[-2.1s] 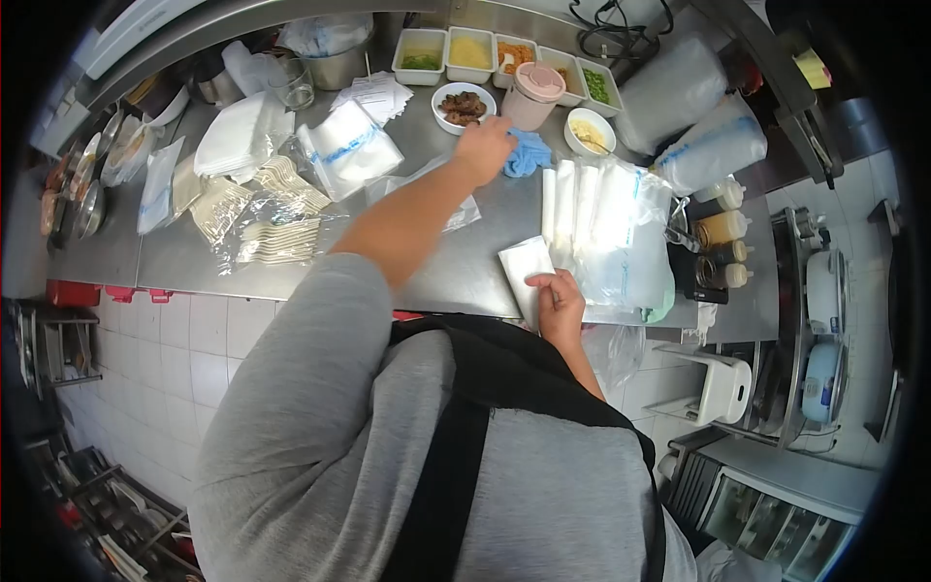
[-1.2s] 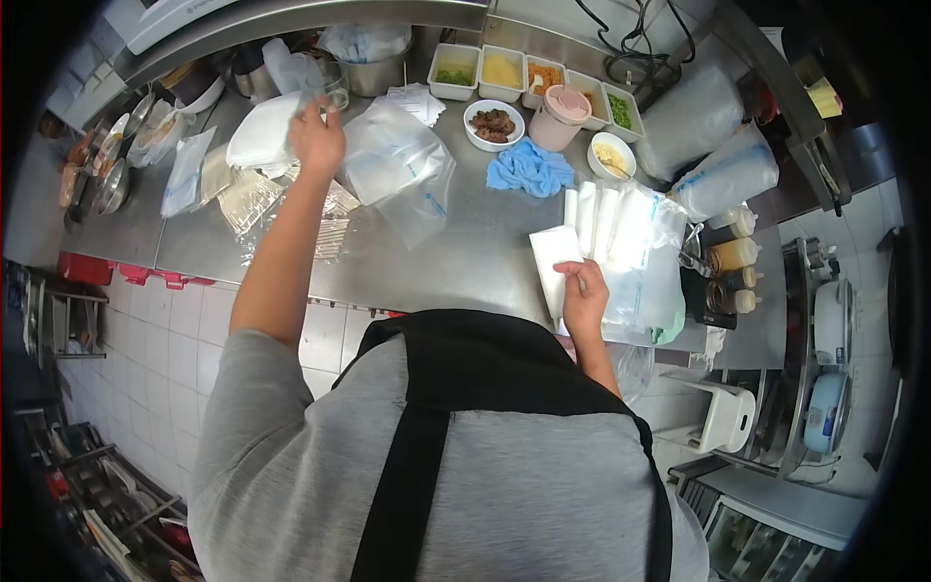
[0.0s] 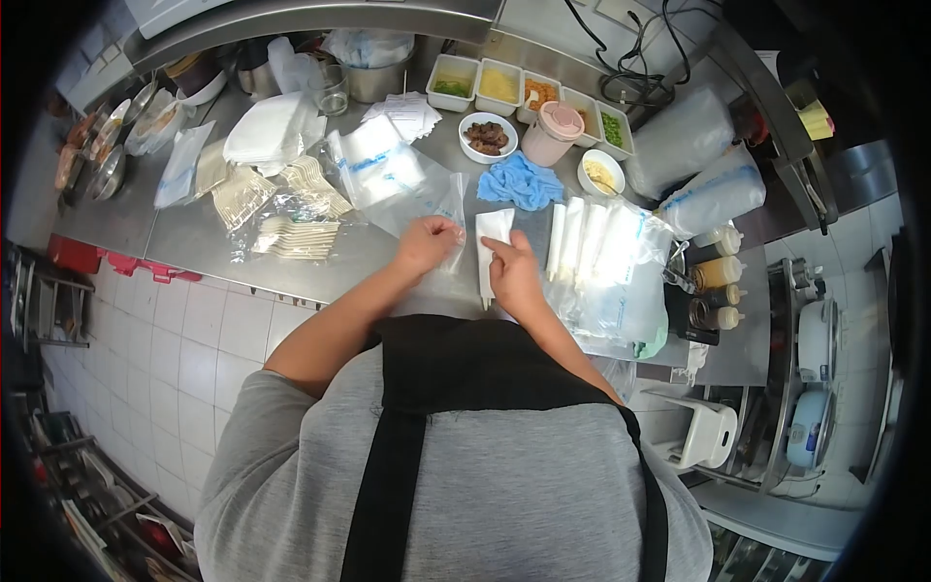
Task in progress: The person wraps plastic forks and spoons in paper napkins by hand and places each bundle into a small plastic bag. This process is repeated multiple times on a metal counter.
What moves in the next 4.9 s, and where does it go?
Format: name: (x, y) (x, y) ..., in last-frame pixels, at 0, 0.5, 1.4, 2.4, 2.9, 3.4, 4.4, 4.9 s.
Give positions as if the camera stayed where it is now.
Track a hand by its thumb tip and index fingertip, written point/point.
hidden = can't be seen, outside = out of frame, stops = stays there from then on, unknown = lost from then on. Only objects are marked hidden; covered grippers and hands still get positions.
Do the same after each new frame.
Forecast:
cutlery bundle wrapped in white napkin: (493, 250) (492, 257) (511, 257) (477, 236) (472, 240) (468, 243) (444, 292) (442, 289)
small clear plastic bag: (425, 207) (421, 210) (433, 227) (429, 208) (456, 209) (481, 227) (477, 278) (473, 273)
left hand: (463, 233)/(459, 237) (454, 228)/(441, 232) (435, 240)/(450, 235) (478, 266)/(516, 227) (480, 257)/(535, 226) (502, 310)/(567, 302) (436, 250)/(438, 239) (437, 244)/(447, 232)
right hand: (495, 258)/(483, 242) (481, 250)/(493, 250) (503, 249)/(513, 254) (484, 268)/(486, 245) (477, 275)/(469, 259) (479, 268)/(460, 234) (465, 300)/(445, 281) (463, 300)/(440, 276)

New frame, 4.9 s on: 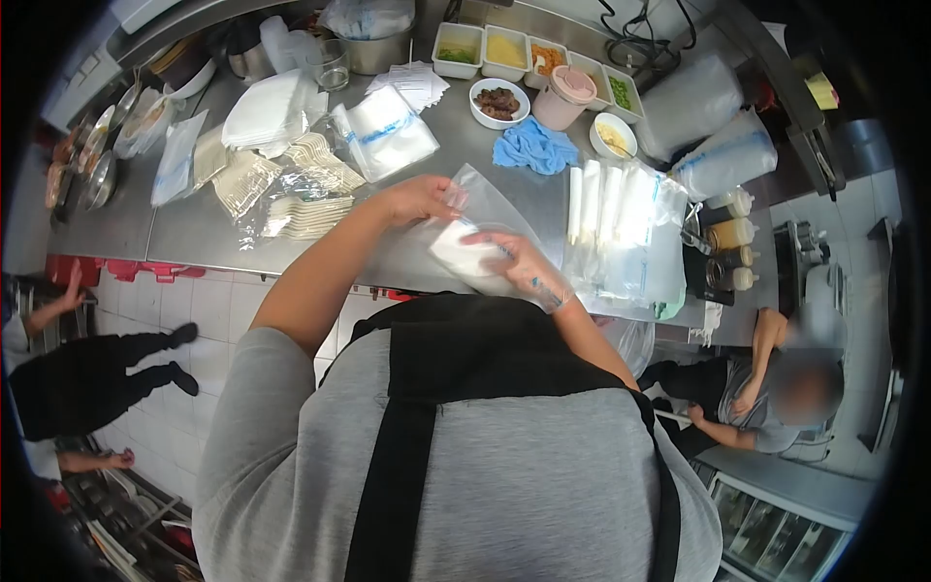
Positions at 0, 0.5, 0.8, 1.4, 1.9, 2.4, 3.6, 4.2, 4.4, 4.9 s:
cutlery bundle wrapped in white napkin: (470, 258) (455, 240) (450, 236) (445, 232) (459, 229) (554, 234) (639, 196) hidden hidden hidden
small clear plastic bag: (495, 240) (484, 234) (481, 231) (476, 231) (489, 236) (601, 262) (622, 229) hidden hidden hidden
left hand: (458, 212)/(466, 199) (451, 193)/(454, 186) (447, 186)/(446, 183) (431, 177)/(433, 177) (443, 193)/(451, 184) (567, 195)/(575, 187) (412, 249)/(416, 228) (255, 135)/(261, 119) (254, 137)/(258, 124) (252, 138)/(255, 125)
right hand: (492, 268)/(467, 244) (479, 264)/(459, 237) (478, 272)/(458, 255) (471, 267)/(449, 248) (474, 271)/(477, 222) (651, 316)/(684, 286) (637, 172)/(651, 156) (422, 168)/(418, 160) (436, 178)/(433, 172) (450, 195)/(447, 189)

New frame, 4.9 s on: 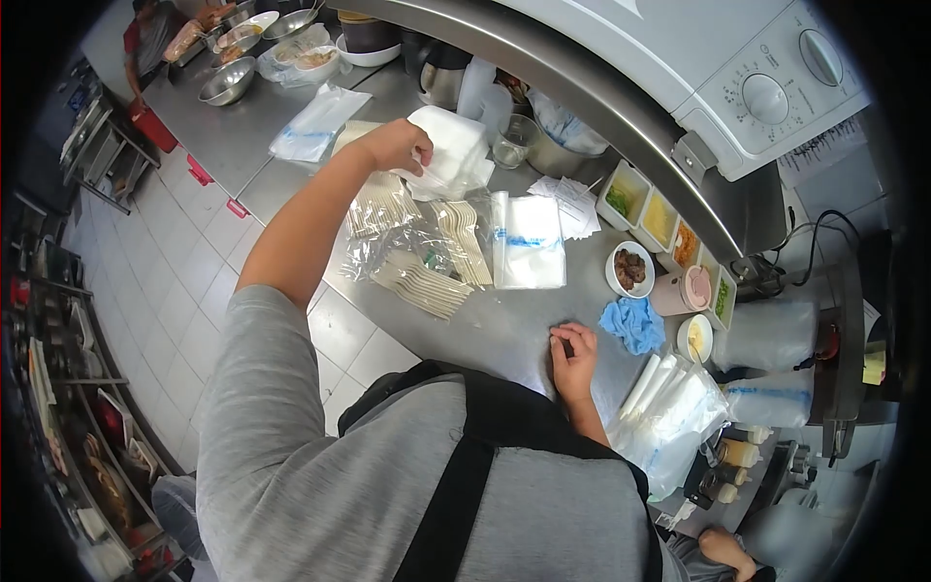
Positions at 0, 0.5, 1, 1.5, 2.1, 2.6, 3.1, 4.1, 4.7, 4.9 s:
white paper napkin: (448, 144) (446, 144) (556, 224) (555, 362) stops
cream plastic fork: hidden hidden hidden hidden (463, 261) (521, 272) (548, 310) stops
cream plastic spoon: hidden hidden hidden hidden hidden hidden (411, 276) (425, 275) (486, 316) (547, 295)
left hand: (413, 172)/(422, 161) (414, 166)/(420, 161) (561, 281)/(564, 271) (477, 309)/(478, 296) (441, 313)/(444, 305) (420, 290)/(430, 282) (389, 303)/(388, 273) (388, 300)/(383, 274) (386, 300)/(381, 269) (403, 321)/(408, 297)
right hand: (556, 340)/(556, 334) (557, 340)/(556, 333) (645, 335)/(647, 329) (531, 279)/(522, 275) (470, 269)/(474, 267) (544, 281)/(542, 278) (435, 306)/(438, 298) (458, 299)/(463, 297) (496, 327)/(499, 320) (549, 311)/(554, 301)

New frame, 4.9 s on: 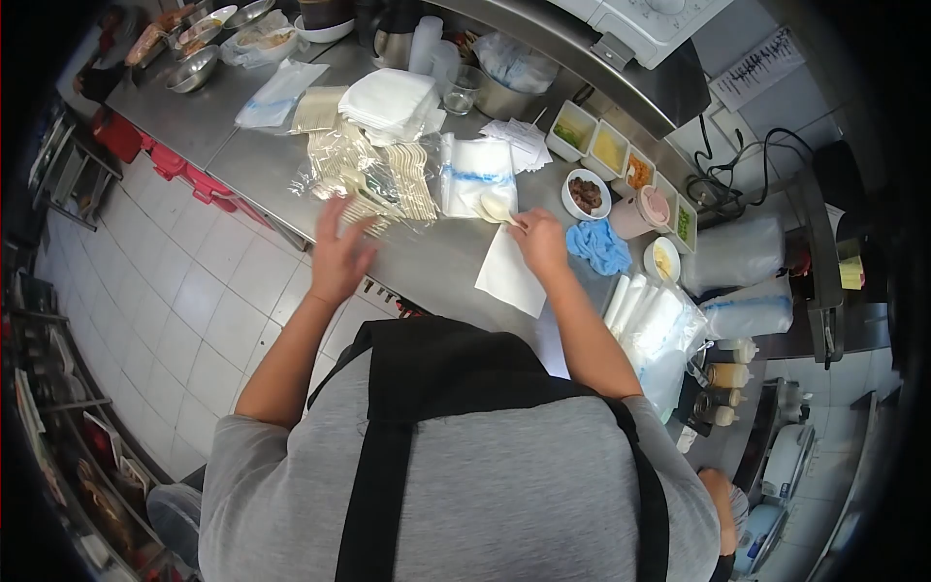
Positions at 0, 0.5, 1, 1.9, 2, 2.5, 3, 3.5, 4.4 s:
white paper napkin: (514, 271) (524, 276) (513, 284) (531, 264) (529, 261) (532, 266) (523, 263) (554, 283) (547, 288)
cream plastic fork: (506, 218) (518, 221) (514, 269) hidden hidden hidden hidden hidden hidden
cream plastic spoon: (506, 215) (517, 219) (512, 267) hidden hidden hidden hidden hidden hidden
left hand: (369, 246)/(372, 218) (481, 301)/(484, 294) (471, 307)/(481, 302) (513, 263)/(516, 238) (511, 256)/(515, 237) (516, 251)/(520, 236) (510, 265)/(514, 235) (533, 248)/(531, 251) (523, 274)/(531, 259)
right hand: (510, 230)/(514, 220) (526, 232)/(529, 229) (520, 280)/(523, 277) (542, 265)/(550, 262) (538, 265)/(549, 263) (536, 265)/(544, 249) (536, 278)/(544, 267) (562, 292)/(575, 276) (560, 300)/(559, 290)

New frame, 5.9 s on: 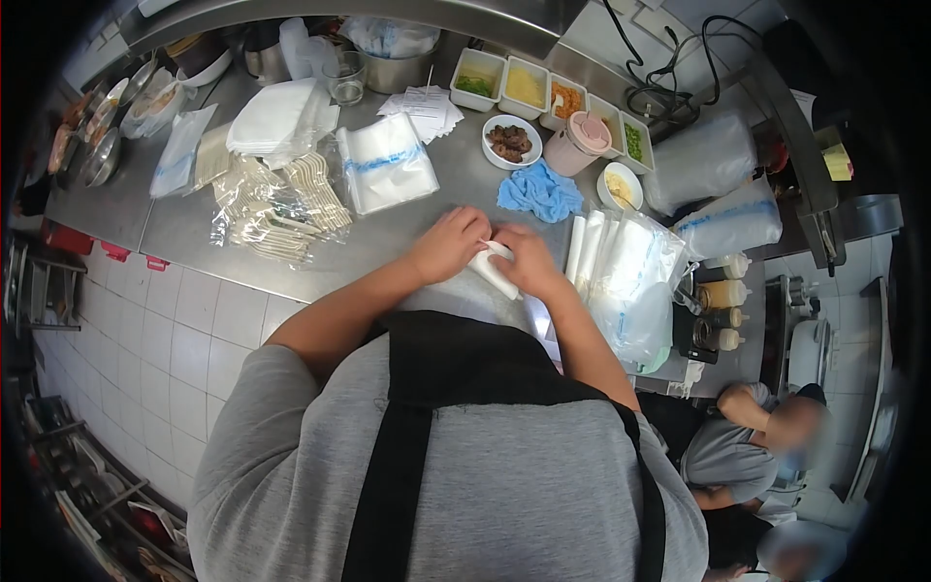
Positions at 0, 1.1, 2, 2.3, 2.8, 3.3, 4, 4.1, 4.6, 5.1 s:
white paper napkin: (495, 268) (527, 264) (468, 202) (395, 167) (399, 164) (433, 153) (457, 200) (408, 213) (402, 239) (440, 234)
small clear plastic bag: hidden (390, 160) (393, 161) (373, 155) (372, 154) (347, 140) (294, 172) (305, 188) (334, 182) (454, 237)
left hand: (483, 249)/(485, 235) (388, 157)/(384, 156) (367, 158)/(372, 147) (377, 150)/(379, 152) (387, 137)/(367, 146) (305, 120)/(304, 119) (312, 176)/(312, 173) (283, 182)/(290, 166) (370, 248)/(409, 170) (499, 307)/(543, 264)
right hand: (494, 260)/(489, 238) (539, 264)/(543, 232) (481, 212)/(462, 198) (391, 164)/(392, 157) (388, 153)/(400, 147) (425, 150)/(433, 149) (474, 220)/(455, 194) (430, 233)/(407, 210) (420, 257)/(384, 242) (473, 247)/(467, 221)

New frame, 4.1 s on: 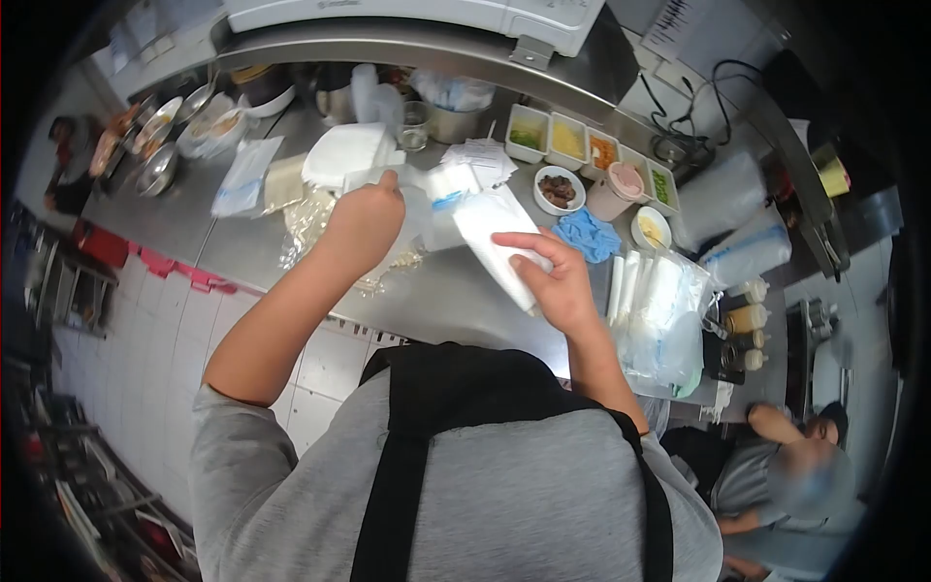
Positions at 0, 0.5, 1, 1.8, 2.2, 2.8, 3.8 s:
white paper napkin: (502, 243) (493, 265) (515, 266) (532, 304) (567, 305) (541, 315) (508, 299)
small clear plastic bag: (400, 218) (450, 212) (535, 266) (538, 299) (567, 307) (551, 298) (530, 294)
left hand: (380, 211)/(386, 198) (473, 269)/(512, 207) (569, 324)/(604, 288) (491, 257)/(496, 231) (527, 251)/(526, 214) (531, 248)/(528, 246) (513, 253)/(516, 252)
right hand: (519, 260)/(502, 240) (506, 281)/(478, 267) (542, 278)/(537, 255) (549, 314)/(536, 306) (581, 316)/(571, 306) (555, 318)/(540, 310) (542, 330)/(515, 316)

